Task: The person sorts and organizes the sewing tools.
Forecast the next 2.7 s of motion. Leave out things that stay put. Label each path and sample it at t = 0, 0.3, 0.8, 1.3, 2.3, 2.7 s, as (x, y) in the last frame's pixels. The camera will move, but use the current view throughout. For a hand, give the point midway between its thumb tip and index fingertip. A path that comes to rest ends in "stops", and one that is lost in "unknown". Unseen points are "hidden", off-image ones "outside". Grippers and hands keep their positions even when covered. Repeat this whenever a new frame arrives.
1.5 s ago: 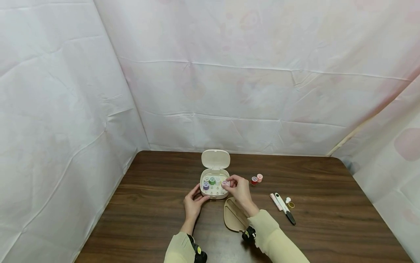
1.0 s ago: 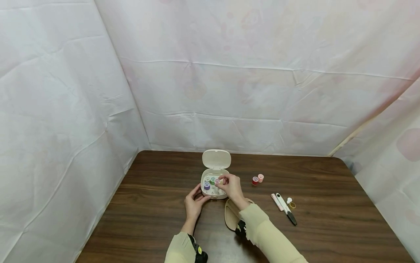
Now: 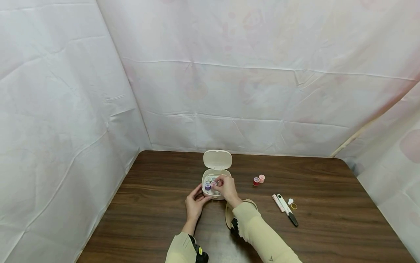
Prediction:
right hand: (213, 186) (213, 186) (212, 186) (212, 187) (216, 186) (225, 184)

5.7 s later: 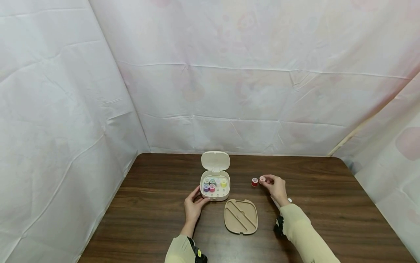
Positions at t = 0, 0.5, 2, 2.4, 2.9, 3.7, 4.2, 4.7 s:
light pink thread spool: (262, 180) (263, 181) (234, 185) (227, 184) (221, 184) (217, 186) stops
right hand: (261, 180) (263, 182) (233, 186) (224, 186) (219, 186) (216, 187) stops

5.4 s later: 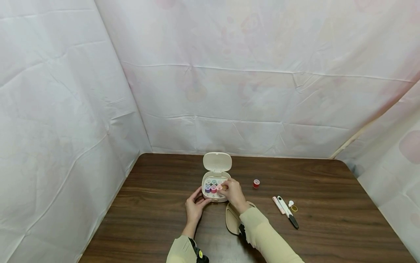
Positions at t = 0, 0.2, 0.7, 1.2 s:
right hand: (218, 191) (218, 191) (222, 190) (232, 189)

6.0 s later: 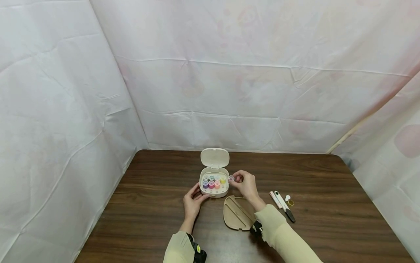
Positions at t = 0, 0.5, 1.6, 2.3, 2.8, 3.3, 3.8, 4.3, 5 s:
red thread spool: (232, 179) (225, 180) (223, 184) stops
right hand: (230, 181) (224, 181) (222, 186) (227, 186) (234, 192) (241, 200) (243, 205) stops

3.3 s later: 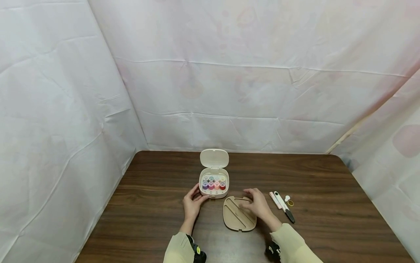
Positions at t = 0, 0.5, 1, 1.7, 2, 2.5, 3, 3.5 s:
beige divider tray: (240, 213) (240, 213) (240, 213) (240, 213) (238, 214) (234, 208) (226, 198) (218, 188)
right hand: (241, 200) (242, 206) (243, 208) (244, 207) (244, 206) (239, 201) (231, 191) (224, 182)

